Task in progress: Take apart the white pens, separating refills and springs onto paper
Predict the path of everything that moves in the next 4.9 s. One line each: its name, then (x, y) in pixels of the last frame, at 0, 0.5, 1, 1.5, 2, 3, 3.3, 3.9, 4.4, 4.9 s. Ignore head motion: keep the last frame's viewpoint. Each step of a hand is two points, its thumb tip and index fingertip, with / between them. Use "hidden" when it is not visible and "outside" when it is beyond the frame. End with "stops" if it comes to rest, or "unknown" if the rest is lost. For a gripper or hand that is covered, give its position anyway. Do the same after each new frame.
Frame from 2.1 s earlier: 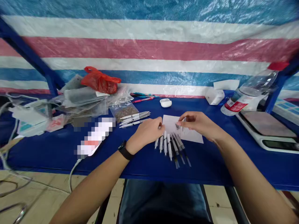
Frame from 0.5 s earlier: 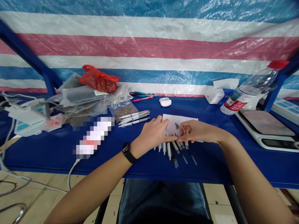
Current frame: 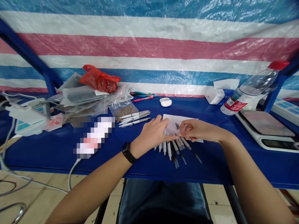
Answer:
white pen (main barrel): (133, 123) (145, 119) (146, 120) (178, 116) (173, 118) (170, 120) (170, 119) (169, 119) (170, 119) (166, 120)
left hand: (176, 138)/(164, 130) (143, 120)/(143, 117) (141, 124)/(141, 123) (174, 118)/(175, 118) (181, 117)/(178, 128) (176, 119)/(174, 123) (176, 120)/(174, 124) (175, 120)/(174, 123) (176, 120)/(175, 124) (175, 118)/(165, 126)
right hand: (178, 137)/(183, 135) (180, 119)/(184, 123) (179, 117)/(184, 122) (178, 110)/(179, 127) (183, 111)/(183, 119) (179, 111)/(182, 104) (177, 114)/(180, 108) (180, 112)/(182, 108) (182, 114)/(184, 103) (186, 110)/(191, 100)

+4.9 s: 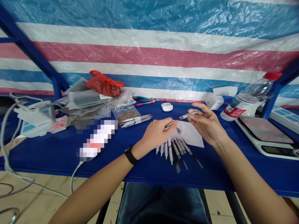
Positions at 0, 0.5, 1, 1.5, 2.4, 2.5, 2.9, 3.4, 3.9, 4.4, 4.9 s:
black ink refill: (177, 121) (181, 118) (180, 117) (179, 116) (180, 118) (179, 118) (178, 117) (182, 115) (181, 132) (174, 142) (176, 148)
gray pen grip with tip: (187, 116) (195, 121) (198, 119) (185, 127) (180, 136) (179, 138) hidden hidden hidden hidden hidden
left hand: (177, 123)/(167, 131) (177, 121)/(162, 130) (175, 121)/(160, 129) (174, 121)/(160, 129) (174, 122)/(161, 130) (174, 122)/(161, 130) (173, 122)/(161, 130) (174, 121)/(165, 128) (165, 124)/(163, 129) stops
right hand: (187, 116)/(192, 107) (191, 110)/(189, 111) (193, 108)/(196, 114) (176, 130)/(180, 133) (169, 147)/(180, 141) (169, 149)/(179, 142) (176, 122)/(177, 127) (191, 107)/(195, 115) (176, 123)/(182, 126) (171, 135)/(176, 137) (175, 142)/(184, 139)

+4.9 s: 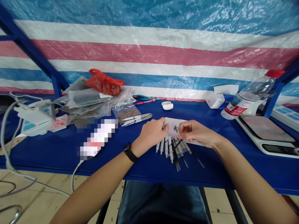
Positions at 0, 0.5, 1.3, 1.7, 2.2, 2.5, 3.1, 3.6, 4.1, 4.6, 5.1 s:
white pen (main barrel): (164, 125) (164, 125) (163, 126) (161, 129) (158, 133) (157, 135) (157, 135) (157, 135) (157, 135) hidden hidden
white pen (main barrel): hidden hidden hidden hidden hidden (130, 122) (130, 124) (141, 122) (154, 118) (175, 119) (173, 121)
black ink refill: (198, 160) (198, 160) (198, 160) (198, 160) (198, 160) (199, 160) (205, 154) (199, 162) (191, 165) stops
black ink refill: (176, 146) (178, 151) (175, 159) stops
gray pen grip with tip: hidden hidden hidden hidden hidden hidden hidden hidden (158, 115) (181, 110) (182, 120)
left hand: (165, 125)/(163, 130) (165, 126)/(163, 129) (163, 126)/(161, 128) (161, 126)/(158, 130) (161, 124)/(157, 128) (153, 121)/(152, 116) (148, 121)/(148, 116) (148, 122)/(148, 121) (153, 119)/(153, 118) (172, 121)/(169, 127) (181, 123)/(177, 121)
right hand: (175, 141)/(184, 138) (177, 141)/(187, 139) (176, 122)/(177, 124) (176, 122)/(178, 125) (186, 144)/(190, 142) (192, 150)/(194, 149) (198, 150)/(195, 150) (192, 152)/(193, 152) (178, 122)/(184, 129) (187, 106)/(179, 118) (182, 114)/(181, 119)

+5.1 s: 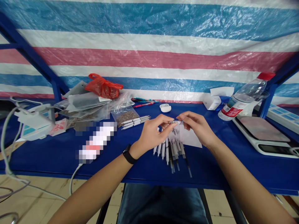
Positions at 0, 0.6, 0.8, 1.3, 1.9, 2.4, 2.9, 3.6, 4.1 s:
white pen (main barrel): (169, 123) (171, 119) (170, 120) (177, 124) (175, 126) (173, 126) stops
gray pen grip with tip: (178, 123) (168, 111) (167, 108) (188, 120) (188, 121) (186, 121) (184, 124) (183, 124) (181, 124)
left hand: (177, 125)/(174, 124) (178, 124)/(174, 126) (174, 121)/(171, 124) (176, 127)/(176, 127) (179, 130)/(176, 134) (175, 128)/(173, 130) (173, 129)/(170, 129) stops
right hand: (178, 116)/(178, 121) (171, 130)/(174, 132) (178, 120)/(180, 131) (180, 121)/(189, 134) (179, 120)/(191, 134) (174, 122)/(183, 130) (174, 125)/(177, 126) (174, 127)/(178, 124) (173, 123)/(178, 125)

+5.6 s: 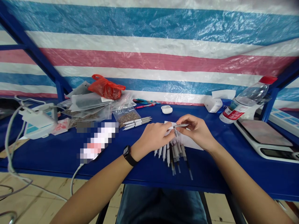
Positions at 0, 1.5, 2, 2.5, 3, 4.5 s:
gray pen grip with tip: (182, 126) (181, 125) (183, 124) (182, 125) (184, 124) (191, 116)
left hand: (170, 130)/(168, 132) (171, 131)/(168, 132) (170, 130)/(167, 132) (171, 132)/(168, 132) (172, 132)/(168, 133) (175, 124)/(160, 134)
right hand: (175, 128)/(177, 125) (175, 124)/(175, 126) (176, 127)/(176, 125) (177, 126)/(176, 125) (176, 126)/(176, 125) (189, 111)/(189, 116)

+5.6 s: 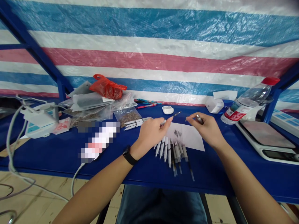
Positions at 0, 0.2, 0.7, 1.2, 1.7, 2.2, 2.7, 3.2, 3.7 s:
white pen (main barrel): (164, 123) (165, 125) (166, 126) (165, 128) (149, 120) (137, 113) (137, 114) (148, 137) (152, 139)
black ink refill: (176, 115) (177, 117) (179, 119) (184, 119) (176, 122) (167, 124) (143, 126) (175, 141) (171, 142)
gray pen grip with tip: (199, 119) (186, 129) (194, 120) (205, 117) (200, 118) (194, 120) (161, 117) (178, 125) (177, 127)
left hand: (171, 120)/(158, 130) (173, 121)/(159, 131) (174, 122)/(160, 132) (172, 127)/(160, 135) (152, 120)/(147, 124) (141, 115)/(138, 120) (142, 114)/(138, 120) (155, 127)/(147, 131) (160, 129)/(150, 131)
right hand: (185, 118)/(188, 123) (177, 132)/(183, 136) (182, 118)/(182, 123) (192, 115)/(194, 118) (188, 116)/(188, 120) (182, 118)/(179, 122) (153, 119)/(153, 124) (173, 128)/(179, 132) (172, 130)/(179, 135)

